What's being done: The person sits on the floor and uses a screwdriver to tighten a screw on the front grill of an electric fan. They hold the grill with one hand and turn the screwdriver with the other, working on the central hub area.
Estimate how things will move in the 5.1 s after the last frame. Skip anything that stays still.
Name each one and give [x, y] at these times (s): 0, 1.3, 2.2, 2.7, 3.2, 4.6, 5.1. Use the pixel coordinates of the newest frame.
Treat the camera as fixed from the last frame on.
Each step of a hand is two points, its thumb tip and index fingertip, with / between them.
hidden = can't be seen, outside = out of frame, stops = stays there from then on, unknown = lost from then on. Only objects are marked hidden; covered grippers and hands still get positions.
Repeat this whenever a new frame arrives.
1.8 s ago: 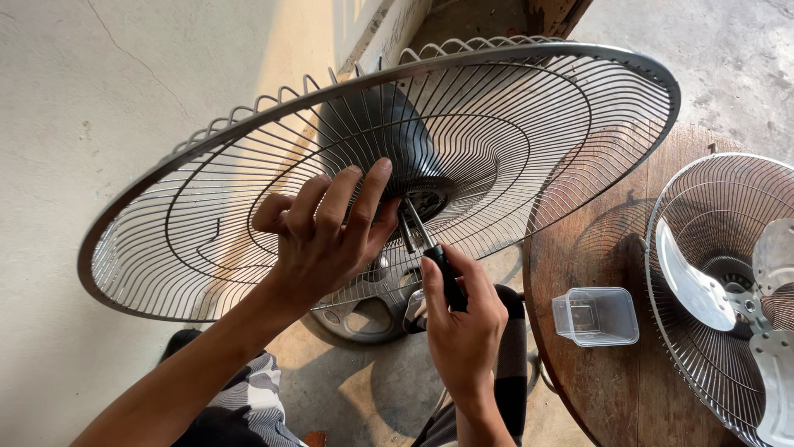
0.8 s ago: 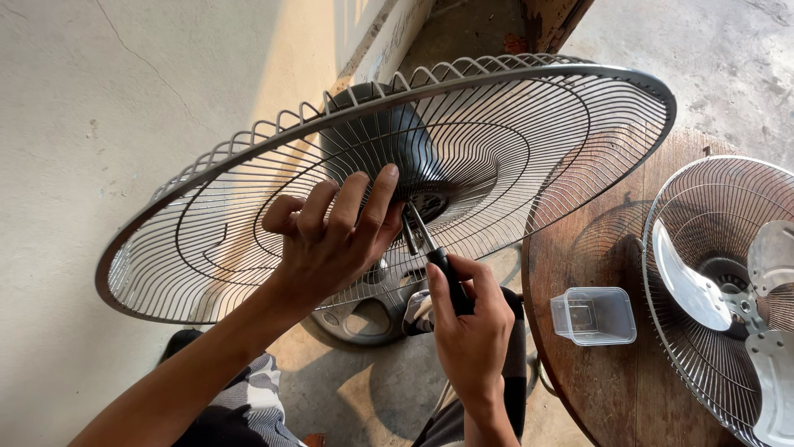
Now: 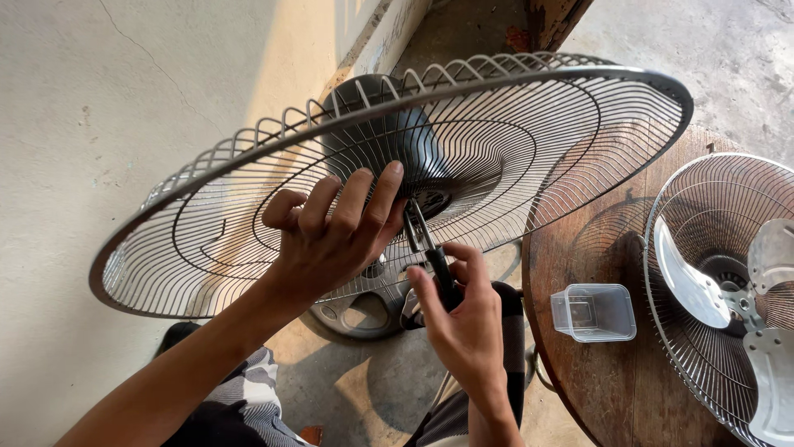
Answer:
left hand: [385, 213]/[389, 175] [394, 231]/[384, 207] [413, 247]/[425, 250] [412, 240]/[424, 243] [426, 264]/[439, 254] [425, 259]/[427, 263] [423, 261]/[440, 252]
right hand: [420, 274]/[436, 258] [434, 261]/[429, 260] [433, 265]/[443, 250] [434, 313]/[446, 285] [444, 306]/[438, 290] [433, 321]/[444, 310] [437, 316]/[437, 311]

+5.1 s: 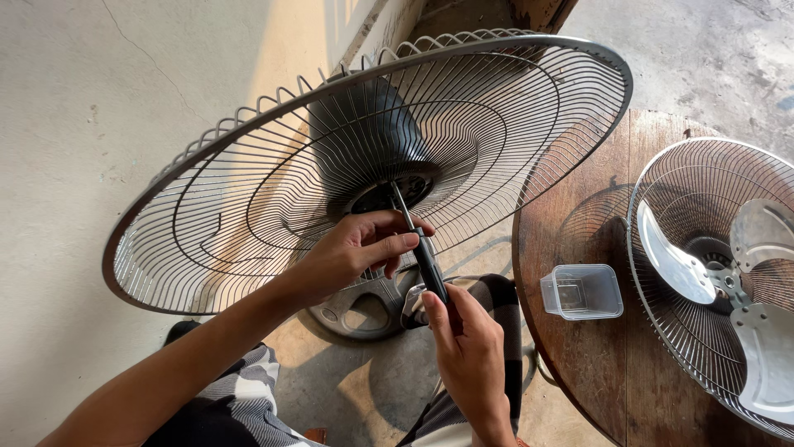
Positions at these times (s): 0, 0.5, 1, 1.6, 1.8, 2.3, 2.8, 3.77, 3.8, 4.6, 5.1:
rear wire fan grill on motor: [370, 175] [370, 175] [370, 175] [370, 175] [370, 175] [370, 175] [367, 173] [358, 155] [359, 155] [362, 157] [367, 159]
left hand: [412, 243]/[429, 237] [410, 237]/[411, 248] [408, 239]/[425, 236] [408, 235]/[413, 241] [389, 229]/[371, 238] [365, 183]/[374, 166] [373, 187]/[379, 156] [362, 190]/[370, 150] [362, 190]/[370, 150] [361, 193]/[373, 154] [365, 191]/[377, 156]
right hand: [428, 299]/[429, 296] [436, 293]/[414, 309] [446, 287]/[411, 317] [428, 299]/[418, 305] [434, 297]/[418, 306] [436, 294]/[420, 303] [437, 295]/[420, 301] [446, 287]/[418, 305] [449, 286]/[417, 306] [431, 276]/[438, 256] [439, 268]/[423, 271]

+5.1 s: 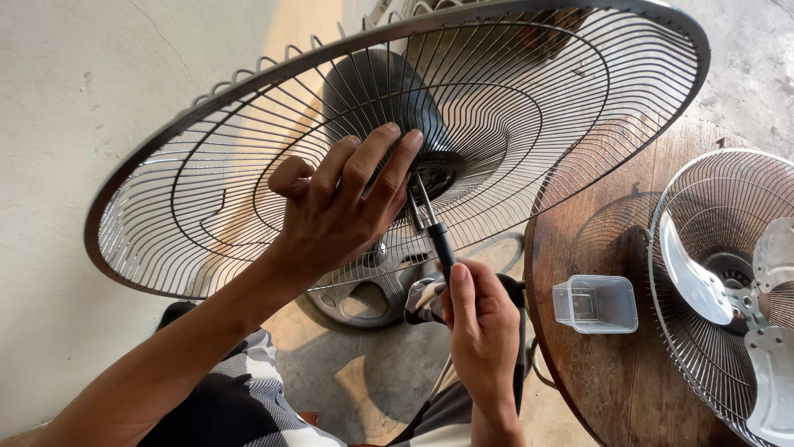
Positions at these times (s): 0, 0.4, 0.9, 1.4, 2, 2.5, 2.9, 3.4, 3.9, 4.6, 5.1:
rear wire fan grill on motor: [397, 149] [398, 149] [397, 152] [402, 151] [395, 168] stops
left hand: [386, 182]/[406, 145] [386, 182]/[406, 146] [386, 183]/[403, 146] [387, 190]/[405, 152] [414, 235]/[422, 224] [425, 233]/[432, 238] [430, 230]/[428, 236] [432, 229]/[444, 227] [436, 227]/[429, 242] [429, 232]/[429, 228] [422, 233]/[436, 224]
right hand: [459, 270]/[440, 270] [471, 262]/[434, 262] [448, 254]/[457, 247] [453, 249]/[443, 253] [455, 239]/[434, 250] [454, 242]/[419, 255] [442, 284]/[441, 268] [462, 275]/[428, 278] [450, 283]/[437, 304] [439, 287]/[440, 298] [440, 292]/[426, 309]

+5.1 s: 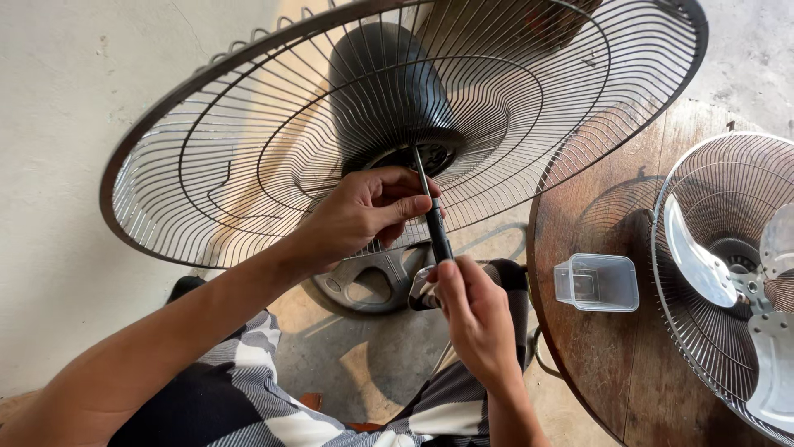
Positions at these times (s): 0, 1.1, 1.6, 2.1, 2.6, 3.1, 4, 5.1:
rear wire fan grill on motor: [403, 125] [403, 125] [403, 125] [403, 125] [403, 125] [403, 125] [403, 125] [401, 108]
left hand: [427, 203]/[441, 197] [425, 200]/[439, 204] [421, 204]/[452, 204] [435, 206]/[436, 217] [422, 199]/[443, 199] [431, 205]/[451, 193] [419, 195]/[411, 191] [383, 151]/[388, 101]
right hand: [443, 265]/[429, 282] [460, 258]/[427, 281] [457, 269]/[423, 291] [434, 278]/[433, 284] [453, 261]/[423, 282] [469, 260]/[425, 290] [457, 253]/[427, 275] [445, 202]/[434, 217]

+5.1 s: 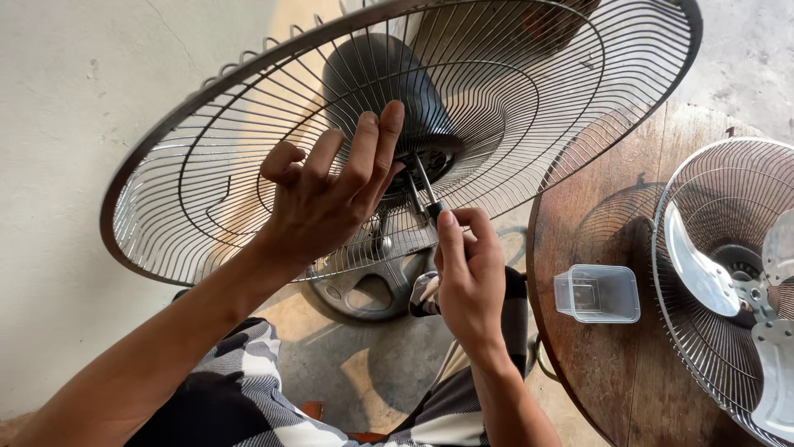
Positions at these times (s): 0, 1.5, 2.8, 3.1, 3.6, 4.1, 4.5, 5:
right hand: [446, 216]/[436, 231] [433, 207]/[440, 194] [457, 187]/[432, 196] [453, 189]/[418, 194] [434, 220]/[440, 196] [443, 208]/[431, 198] [456, 204]/[427, 200] [424, 222]/[434, 197]

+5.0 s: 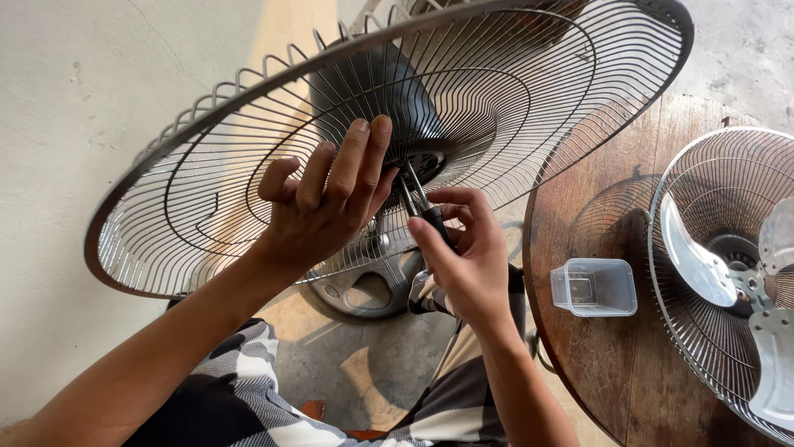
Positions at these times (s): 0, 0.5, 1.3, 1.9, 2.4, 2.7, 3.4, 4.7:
rear wire fan grill on motor: [388, 144] [387, 143] [388, 139] [377, 144] [379, 134] [375, 133] [371, 137] [376, 131]
left hand: [375, 179]/[376, 132] [375, 178]/[376, 126] [378, 175]/[380, 127] [374, 179]/[376, 131] [360, 179]/[378, 152] [365, 175]/[386, 153] [366, 174]/[373, 124] [368, 166]/[375, 116]
right hand: [418, 223]/[428, 198] [429, 213]/[426, 199] [455, 194]/[444, 208] [420, 213]/[432, 188] [426, 209]/[423, 196] [447, 201]/[413, 210] [424, 218]/[427, 198] [442, 197]/[422, 194]

